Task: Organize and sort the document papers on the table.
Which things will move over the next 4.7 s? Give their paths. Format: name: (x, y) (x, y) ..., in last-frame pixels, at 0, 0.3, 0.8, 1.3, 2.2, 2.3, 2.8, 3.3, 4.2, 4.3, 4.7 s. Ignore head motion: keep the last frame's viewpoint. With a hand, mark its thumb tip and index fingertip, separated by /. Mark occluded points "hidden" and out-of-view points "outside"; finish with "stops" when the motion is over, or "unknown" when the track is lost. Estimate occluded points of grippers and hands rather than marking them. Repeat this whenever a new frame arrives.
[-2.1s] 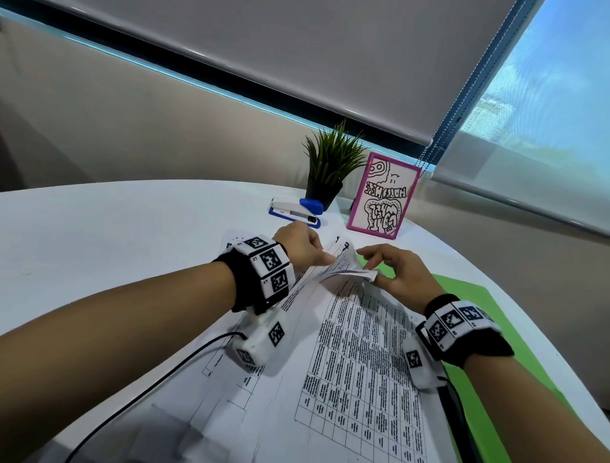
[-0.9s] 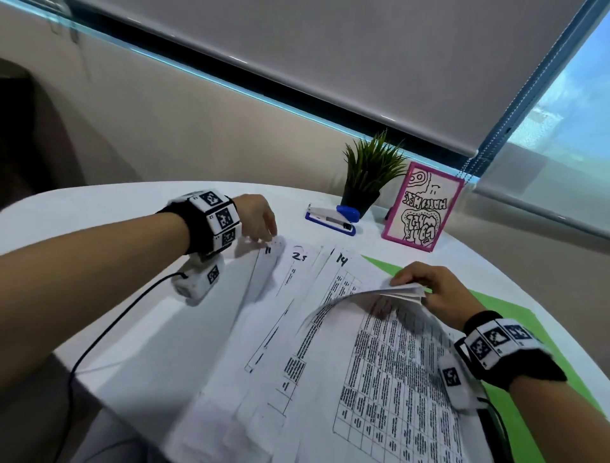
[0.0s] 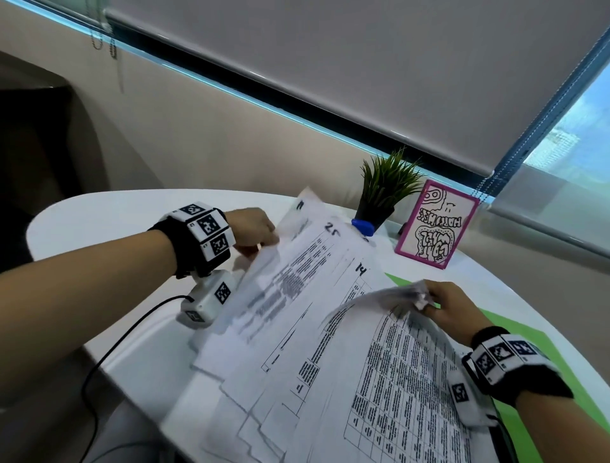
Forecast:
printed sheet numbered 11: (262, 272) (263, 272) (271, 300) (277, 271) (357, 281) (358, 286) (341, 303) stops
left hand: (275, 243)/(267, 252) (277, 287)/(258, 280) (292, 282)/(284, 290) (292, 230)/(282, 229) (349, 280)/(335, 273) (350, 295)/(338, 287) (309, 257)/(294, 248) (308, 242)/(301, 238) (306, 260)/(288, 256) (293, 263)/(282, 253) (297, 251)/(293, 243)
right hand: (412, 306)/(405, 302) (410, 307)/(405, 302) (410, 302)/(402, 296) (411, 306)/(393, 282) (430, 302)/(428, 298) (429, 302)/(429, 297) (424, 306)/(422, 289) (424, 307)/(421, 296) (427, 310)/(426, 307) (424, 309)/(424, 308) (421, 310)/(422, 308)

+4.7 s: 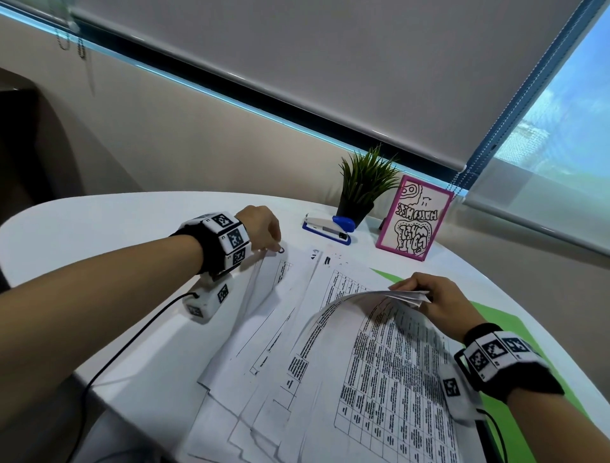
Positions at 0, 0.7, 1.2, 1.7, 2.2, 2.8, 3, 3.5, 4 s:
printed sheet numbered 10: (259, 289) (272, 249) (250, 306) (275, 171) (329, 272) (341, 296) hidden hidden hidden
printed sheet numbered 23: hidden hidden hidden hidden hidden (274, 317) (265, 306) (257, 345) (254, 344)
left hand: (279, 249)/(274, 242) (283, 233)/(278, 239) (280, 297)/(256, 293) (249, 121)/(249, 129) (320, 271)/(315, 258) (334, 309)/(330, 307) (289, 272)/(273, 272) (293, 326)/(280, 314) (285, 302)/(275, 289)
right hand: (400, 301)/(402, 299) (401, 303)/(393, 300) (398, 301)/(391, 301) (402, 304)/(393, 300) (421, 303)/(410, 295) (410, 296)/(407, 288) (400, 292)/(399, 268) (377, 298)/(370, 285) (374, 295)/(371, 278)

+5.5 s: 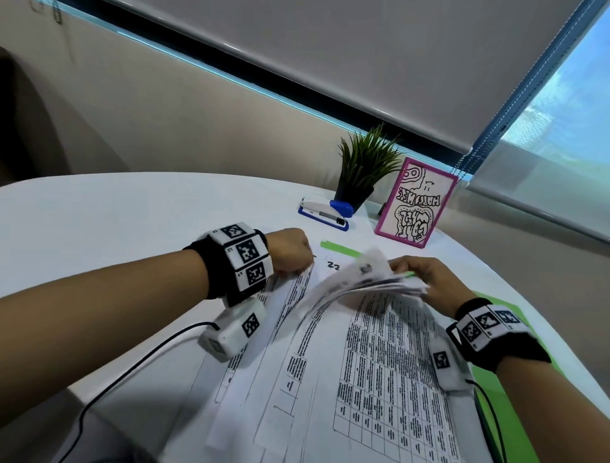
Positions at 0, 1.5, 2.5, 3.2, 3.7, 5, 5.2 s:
printed sheet numbered 23: (253, 339) (250, 321) (251, 316) (272, 177) (329, 185) hidden hidden
left hand: (307, 265)/(309, 272) (294, 210)/(275, 215) (272, 278)/(260, 276) (243, 160)/(234, 167) (300, 196)/(288, 200) (263, 231)/(267, 220) (271, 234)/(271, 223)
right hand: (394, 289)/(398, 286) (408, 293)/(396, 286) (404, 291)/(393, 284) (410, 286)/(395, 282) (411, 289)/(400, 284) (405, 289)/(414, 271) (400, 290)/(405, 285)

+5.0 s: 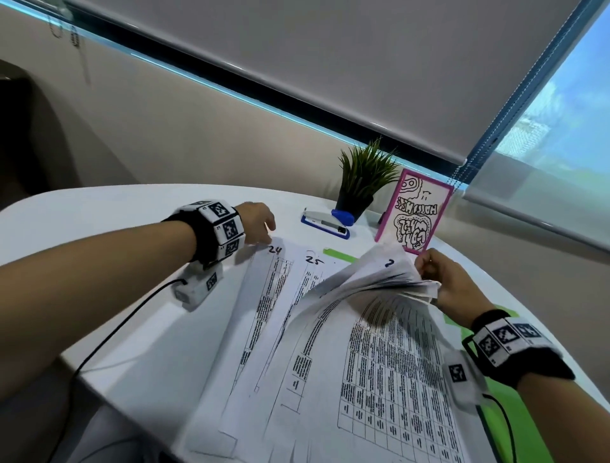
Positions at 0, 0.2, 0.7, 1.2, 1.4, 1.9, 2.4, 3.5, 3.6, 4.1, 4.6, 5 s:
stack of printed papers: (372, 372) (372, 370) (372, 373) (374, 375) (375, 374) (373, 372) (373, 366) (368, 365) (369, 364) (369, 362) (362, 355) (363, 360)
printed sheet numbered 24: (259, 320) (259, 319) (264, 309) (251, 296) (258, 221) (322, 181) (327, 279) hidden hidden hidden hidden hidden
printed sheet numbered 12: hidden hidden hidden hidden (248, 338) (248, 338) hidden (258, 318) (260, 317) (259, 324) (253, 335) (253, 335)
left hand: (269, 239)/(272, 228) (276, 242)/(276, 231) (299, 212)/(290, 219) (256, 253)/(253, 255) (235, 186)/(224, 190) (279, 148)/(276, 154) (321, 275)/(311, 278) (277, 223)/(272, 225) (281, 220)/(274, 228) (278, 232)/(297, 227) (319, 263)/(329, 260) (329, 269)/(331, 266)
right hand: (405, 293)/(413, 276) (400, 295)/(404, 290) (404, 299)/(395, 290) (406, 298)/(396, 290) (408, 299)/(398, 291) (408, 297)/(399, 290) (412, 289)/(408, 275) (382, 288)/(385, 284) (382, 291)/(379, 279) (380, 289)/(385, 270) (372, 294)/(359, 268) (374, 284)/(367, 267)

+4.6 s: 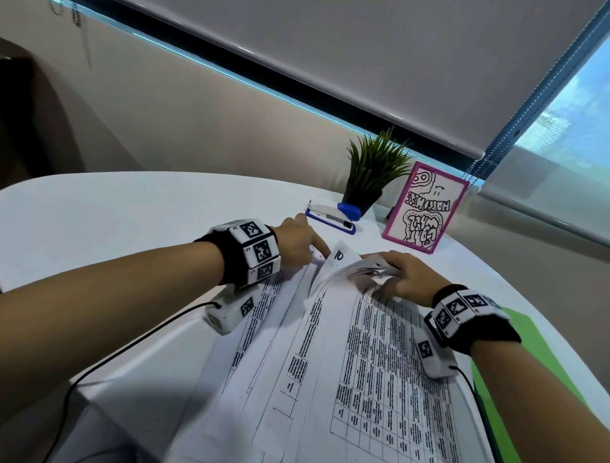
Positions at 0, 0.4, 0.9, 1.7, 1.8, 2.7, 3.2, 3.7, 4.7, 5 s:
stack of printed papers: (364, 358) (365, 364) (367, 373) (369, 368) (370, 366) (370, 381) (372, 373) (369, 369) (371, 375) (371, 374)
printed sheet numbered 12: (250, 329) (250, 329) (250, 329) (255, 317) (255, 306) (339, 222) (342, 283) hidden hidden hidden
printed sheet numbered 13: hidden hidden hidden hidden hidden (253, 293) (253, 293) (261, 266) (258, 251) (240, 208)
left hand: (322, 260)/(332, 256) (332, 266)/(334, 263) (331, 266)/(334, 263) (267, 289)/(257, 285) (269, 265)/(252, 260) (306, 177)/(311, 181) (330, 307)/(332, 313) (257, 236)/(240, 228) (244, 220)/(223, 215) (225, 149)/(229, 140)
right hand: (377, 295)/(364, 266) (379, 283)/(373, 265) (397, 294)/(400, 285) (401, 290)/(394, 284) (402, 292)/(393, 288) (418, 289)/(406, 286) (411, 285)/(411, 281) (402, 285)/(399, 259) (403, 296)/(400, 294) (401, 298)/(402, 294)

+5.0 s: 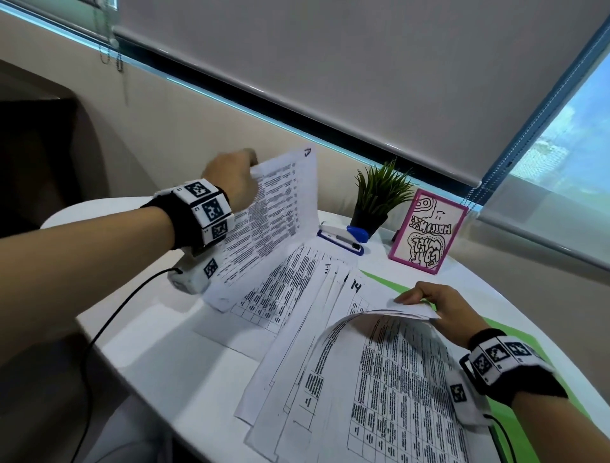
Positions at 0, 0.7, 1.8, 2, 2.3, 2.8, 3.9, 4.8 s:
printed sheet numbered 13: (265, 229) (369, 276) (346, 303) hidden hidden hidden hidden hidden
printed sheet numbered 9: (272, 301) (272, 301) (272, 301) (272, 301) (272, 301) (272, 301) (287, 279) (368, 209)
left hand: (252, 179)/(255, 171) (350, 274)/(342, 260) (374, 275)/(361, 267) (367, 267)/(361, 280) (366, 273)/(360, 281) (369, 287)/(362, 274) (287, 251)/(277, 246) (339, 181)/(336, 185)
right hand: (408, 313)/(409, 310) (428, 309)/(420, 304) (410, 291)/(404, 288) (413, 293)/(413, 277) (412, 304)/(413, 284) (411, 305)/(411, 290) (406, 304)/(408, 301) (436, 306)/(429, 297)

